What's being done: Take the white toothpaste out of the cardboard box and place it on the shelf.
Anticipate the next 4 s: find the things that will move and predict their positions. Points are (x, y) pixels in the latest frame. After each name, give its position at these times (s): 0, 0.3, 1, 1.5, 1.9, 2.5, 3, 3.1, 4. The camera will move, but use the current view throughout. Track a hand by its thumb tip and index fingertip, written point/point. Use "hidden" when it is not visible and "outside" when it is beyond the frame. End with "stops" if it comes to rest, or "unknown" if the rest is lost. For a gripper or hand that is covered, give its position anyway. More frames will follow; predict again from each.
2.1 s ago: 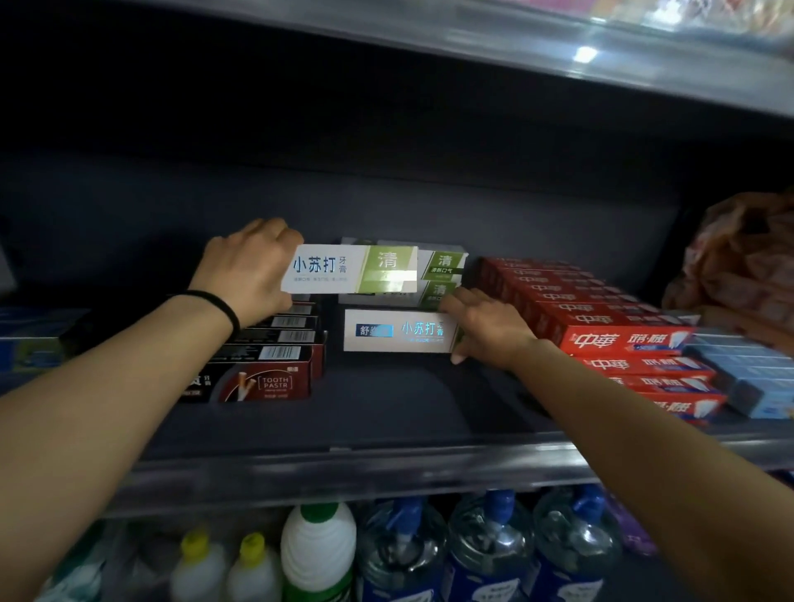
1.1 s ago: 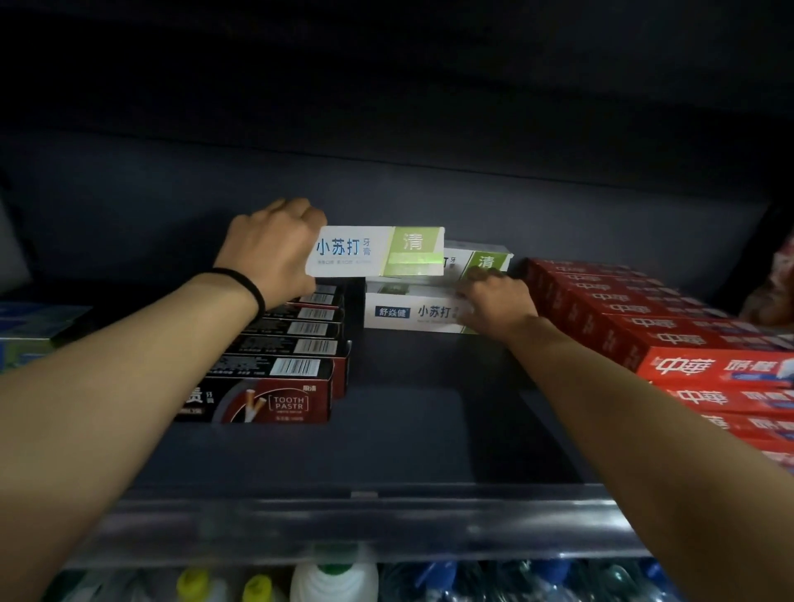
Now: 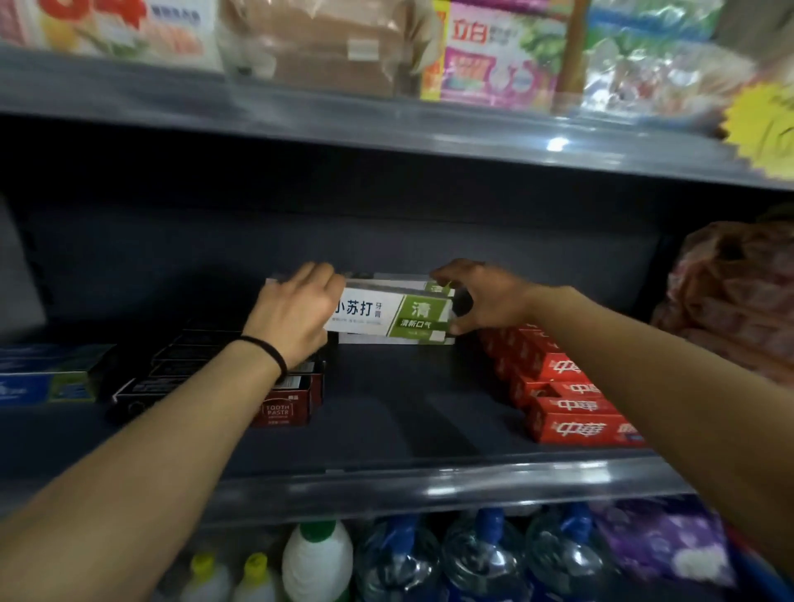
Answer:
white and green toothpaste box: (366, 312) (395, 336) (436, 354) (418, 363) (413, 353) (404, 337) (406, 336) (406, 336) (415, 421)
left hand: (311, 330)/(329, 294) (322, 367)/(351, 330) (361, 346)/(372, 319) (357, 352)/(357, 345) (352, 338)/(351, 342) (344, 327)/(348, 326) (349, 328)/(350, 327) (354, 329)/(356, 325) outside/(353, 582)
right hand: (451, 329)/(432, 274) (464, 347)/(448, 308) (491, 359)/(477, 324) (468, 365)/(455, 334) (459, 354)/(452, 333) (448, 335)/(439, 319) (451, 333)/(436, 311) (451, 336)/(436, 309) outside/(401, 572)

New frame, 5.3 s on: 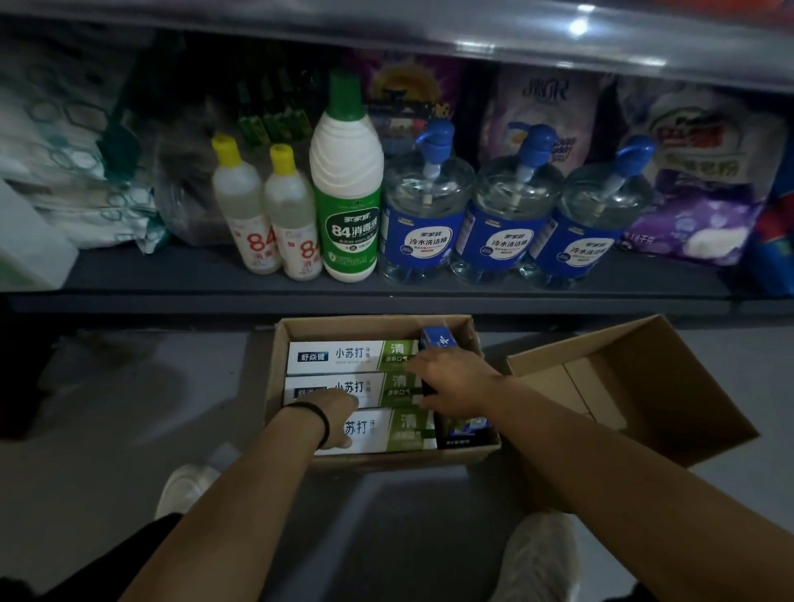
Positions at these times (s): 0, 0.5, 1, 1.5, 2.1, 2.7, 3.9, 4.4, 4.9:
white and green toothpaste box: (366, 429) (364, 431) (352, 373) (271, 331) (264, 327) (260, 327) (228, 234) hidden hidden
white and green toothpaste box: (354, 389) (354, 389) (354, 389) (354, 389) (347, 392) (350, 393) (399, 332) (669, 56) outside
left hand: (350, 438)/(352, 405) (348, 437)/(351, 406) (338, 386)/(342, 357) (261, 343)/(265, 313) (263, 342)/(266, 313) (259, 343)/(263, 314) (230, 249)/(239, 197) outside outside
right hand: (415, 396)/(400, 367) (420, 395)/(406, 366) (428, 372)/(418, 329) (386, 373)/(374, 346) (376, 398)/(363, 360) (377, 401)/(368, 380) (438, 358)/(431, 306) (730, 135)/(718, 11) outside

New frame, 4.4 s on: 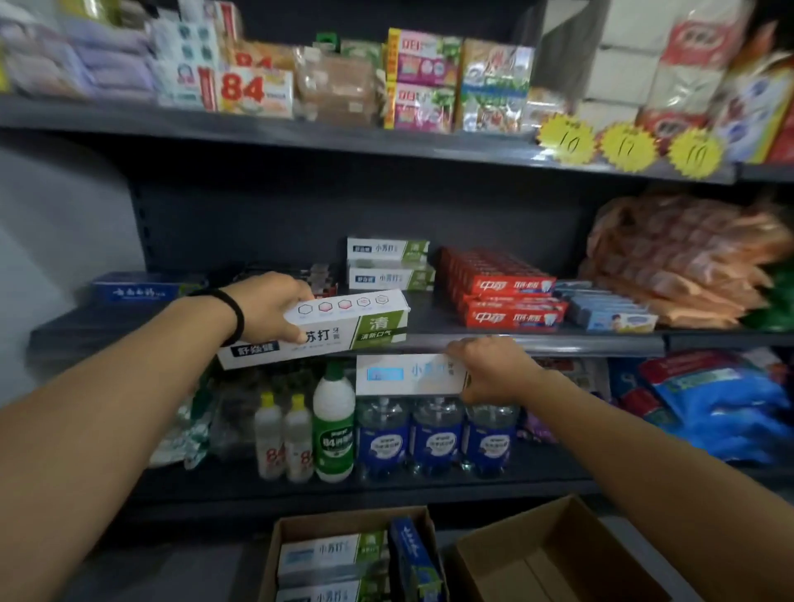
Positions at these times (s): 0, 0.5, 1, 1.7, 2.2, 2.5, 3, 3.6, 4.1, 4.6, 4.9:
white and green toothpaste box: (315, 331) (312, 267) (323, 248) (326, 250) (327, 248) (335, 248) (378, 263) (403, 294) (392, 290) stops
white and green toothpaste box: (426, 375) (405, 287) (394, 283) (396, 287) (390, 282) (390, 279) (392, 276) (395, 272) hidden hidden hidden
left hand: (308, 340)/(313, 312) (307, 271)/(312, 252) (319, 252)/(324, 236) (323, 254)/(327, 239) (324, 251)/(329, 236) (332, 251)/(337, 237) (376, 263)/(380, 242) (368, 290)/(373, 281) (356, 280)/(354, 281) (361, 279)/(361, 278) (374, 282)/(376, 277)
right hand: (457, 394)/(447, 357) (431, 298)/(427, 278) (415, 290)/(410, 271) (408, 289)/(408, 271) (403, 282)/(400, 265) (407, 282)/(401, 258) (416, 261)/(408, 245) (437, 291)/(429, 276) (423, 285)/(416, 272) (420, 283)/(414, 268) (410, 282)/(402, 261)

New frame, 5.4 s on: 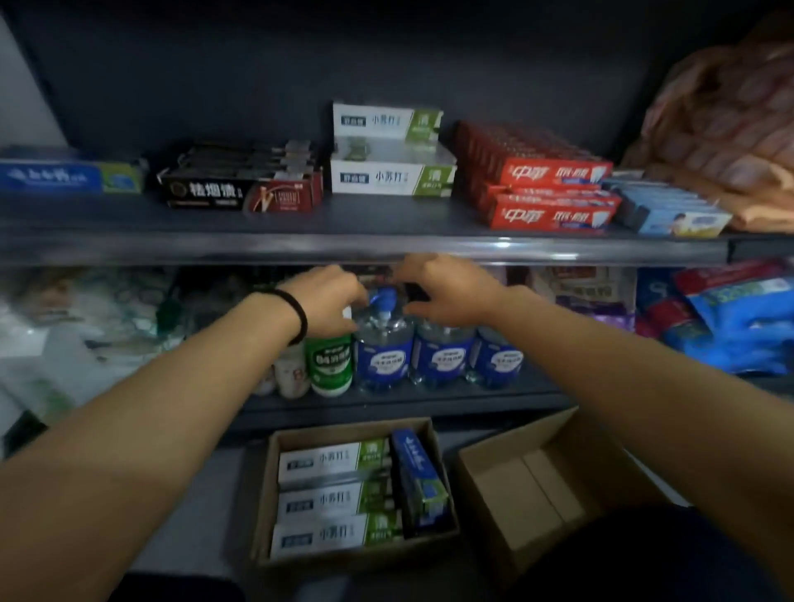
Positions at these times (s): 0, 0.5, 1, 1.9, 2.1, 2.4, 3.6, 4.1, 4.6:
white and green toothpaste box: (334, 460) (334, 460) (330, 457) (339, 441) (355, 414) (378, 403) (379, 411) (398, 366) (428, 227)
white and green toothpaste box: (336, 534) (336, 534) (336, 534) (336, 534) (336, 534) (336, 534) (343, 532) (349, 467) (337, 333)
left hand: (359, 324)/(364, 305) (320, 458)/(324, 449) (308, 470)/(318, 450) (298, 464)/(305, 455) (308, 474)/(306, 473) (338, 514)/(344, 493) (334, 541)/(344, 511) (342, 478)/(348, 455) (325, 346)/(332, 317)
right hand: (406, 308)/(392, 280) (367, 450)/(356, 431) (361, 468)/(356, 445) (364, 450)/(364, 425) (380, 426)/(380, 397) (400, 416)/(405, 386) (400, 424)/(401, 394) (431, 382)/(436, 351) (480, 247)/(482, 207)

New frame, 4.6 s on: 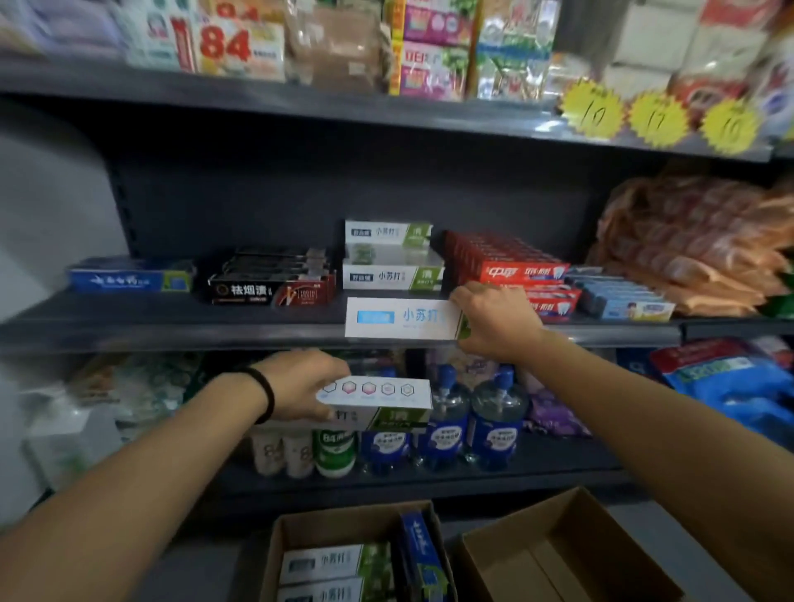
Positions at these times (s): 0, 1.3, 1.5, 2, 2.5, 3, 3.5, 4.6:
white and green toothpaste box: (418, 319) (397, 279) (396, 279) (399, 273) (399, 264) (399, 264) (399, 264) hidden
white and green toothpaste box: (347, 403) (343, 295) (343, 293) (355, 289) (381, 284) (389, 290) stops
left hand: (337, 415)/(343, 391) (339, 305)/(346, 290) (341, 303)/(345, 290) (353, 299)/(353, 285) (380, 295)/(382, 282) (374, 296)/(384, 283) (346, 281)/(354, 274) (362, 443)/(368, 405)
right hand: (459, 334)/(459, 303) (424, 288)/(420, 262) (418, 284)/(417, 261) (426, 277)/(414, 257) (431, 289)/(423, 272) (438, 294)/(427, 278) (439, 288)/(430, 273) (399, 428)/(385, 376)

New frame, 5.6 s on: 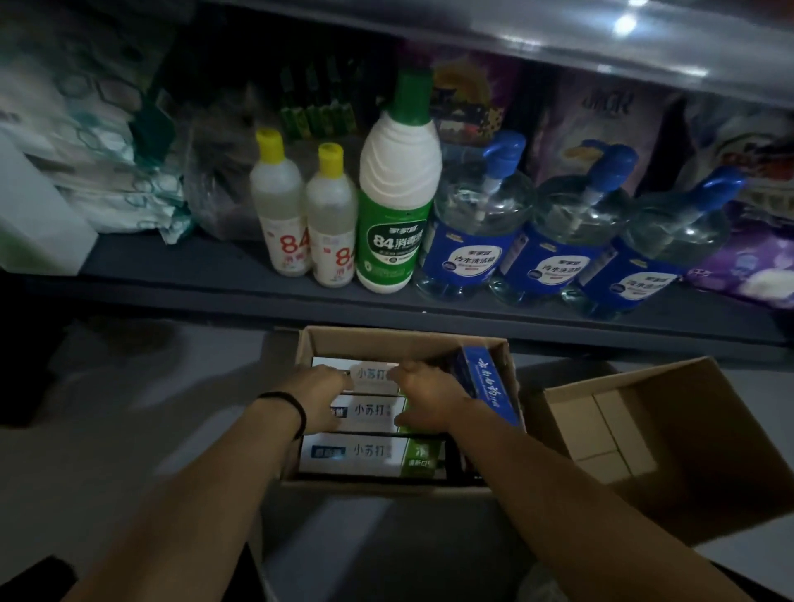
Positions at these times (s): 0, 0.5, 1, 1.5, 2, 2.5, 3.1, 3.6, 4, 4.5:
white and green toothpaste box: (371, 413) (372, 412) (374, 413) (388, 375) (426, 338) (422, 336) (435, 333) (545, 263) outside outside
white and green toothpaste box: (371, 456) (371, 456) (371, 456) (371, 456) (371, 456) (383, 459) (386, 452) (431, 408) (584, 258) outside
left hand: (341, 420)/(353, 390) (339, 413)/(350, 370) (343, 415)/(354, 373) (341, 430)/(353, 391) (372, 449)/(378, 423) (378, 467)/(371, 455) (376, 461)/(382, 435) (421, 420)/(439, 377) (545, 279)/(582, 197) (578, 2)/outside
right hand: (393, 414)/(388, 370) (396, 418)/(385, 387) (403, 427)/(390, 393) (411, 397)/(411, 352) (454, 367)/(451, 317) (451, 360)/(447, 318) (465, 361)/(461, 315) (600, 315)/(589, 240) outside outside

